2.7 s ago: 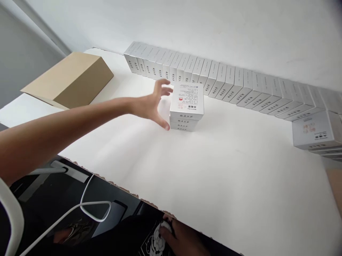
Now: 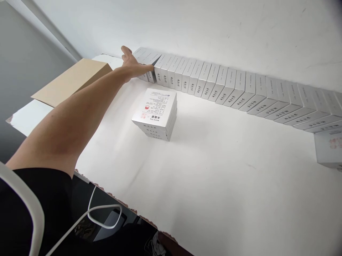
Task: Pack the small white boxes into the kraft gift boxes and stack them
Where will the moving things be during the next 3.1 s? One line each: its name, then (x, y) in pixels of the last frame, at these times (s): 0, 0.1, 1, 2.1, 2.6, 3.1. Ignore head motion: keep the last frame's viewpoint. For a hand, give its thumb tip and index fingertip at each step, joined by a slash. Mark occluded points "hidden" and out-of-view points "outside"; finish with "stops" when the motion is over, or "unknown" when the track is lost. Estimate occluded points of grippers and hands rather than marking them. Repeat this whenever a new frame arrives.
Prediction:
bunch of small white boxes: (146, 63) (146, 63) (120, 96) (126, 100) (104, 115) (110, 114)
left hand: (155, 71)/(134, 54) (156, 72)/(135, 56) (124, 108)/(107, 75) (127, 109)/(121, 80) (115, 137)/(86, 106) (115, 118)/(104, 94)

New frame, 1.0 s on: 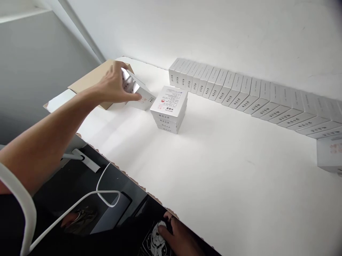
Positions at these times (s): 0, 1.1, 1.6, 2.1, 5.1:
bunch of small white boxes: (137, 91) (141, 96) (122, 106) (126, 107) (140, 80)
bunch of small white boxes: (330, 155) (330, 155) (330, 155) (330, 155) outside
left hand: (141, 101)/(130, 72) (141, 103)/(138, 78) (129, 126)/(108, 97) (131, 110)/(124, 88) (195, 253)/(197, 251)
right hand: (158, 230)/(159, 220) (161, 232)/(163, 225) (162, 232)/(164, 226) (162, 233)/(164, 225) (340, 178)/outside

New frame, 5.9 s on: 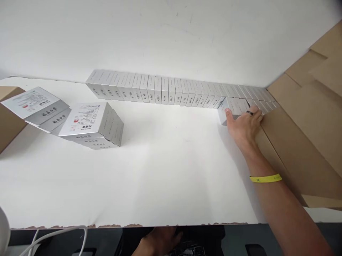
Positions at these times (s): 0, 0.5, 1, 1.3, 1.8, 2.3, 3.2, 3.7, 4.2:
bunch of small white boxes: (233, 110) (230, 111) (205, 126) (228, 112) (232, 109) (231, 110) (236, 112) stops
left hand: (181, 237)/(182, 224) (182, 238)/(182, 228) outside/(208, 251) (192, 253)/(198, 242) (190, 249)/(192, 236) (189, 242)/(189, 230) unknown
right hand: (225, 113)/(247, 108) (219, 120)/(239, 111) (202, 138)/(217, 123) (217, 122)/(236, 111) (224, 116)/(242, 107) (223, 110)/(242, 105) unknown

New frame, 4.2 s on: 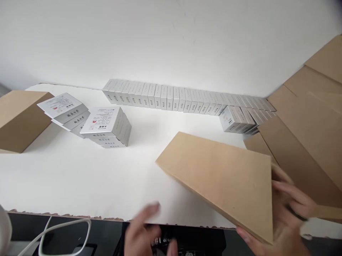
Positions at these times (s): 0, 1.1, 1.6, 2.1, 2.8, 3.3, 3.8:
kraft gift box: (224, 178) (206, 168) (210, 170) (214, 173) (209, 164) (208, 155) (206, 148)
left hand: (171, 232)/(167, 198) (163, 190)/(165, 193) (203, 254)/(211, 252) (177, 181)/(168, 165) (169, 192)/(169, 199) (132, 164)/(111, 159) (114, 138)/(77, 134)
right hand: (238, 207)/(263, 180) (223, 194)/(244, 194) unknown

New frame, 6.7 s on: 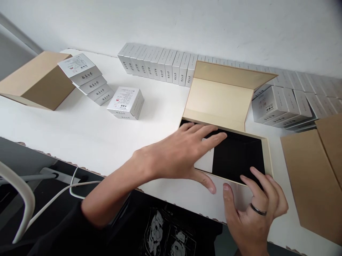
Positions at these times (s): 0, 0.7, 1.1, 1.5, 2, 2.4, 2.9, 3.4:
kraft gift box: (224, 132) (222, 132) (221, 132) (223, 126) (225, 128) (226, 133) (226, 139) (224, 140)
small white box: (203, 156) (194, 152) stops
small white box: (125, 101) (122, 101) (149, 103) (244, 160) (235, 163) (244, 173) (238, 171) (238, 171)
left hand: (214, 177)/(222, 137) (130, 115)/(106, 102) (156, 119)/(126, 81) (214, 172)/(219, 154) (224, 171)/(231, 160) (253, 199)/(241, 167) (133, 117)/(104, 102) (140, 121)/(116, 99)
right hand: (223, 181)/(239, 178) (223, 181)/(241, 178) (222, 181)/(239, 177) (223, 182)/(241, 177) (258, 206)/(278, 209) (245, 194)/(260, 193) (241, 191)/(257, 194) (236, 188)/(255, 190)

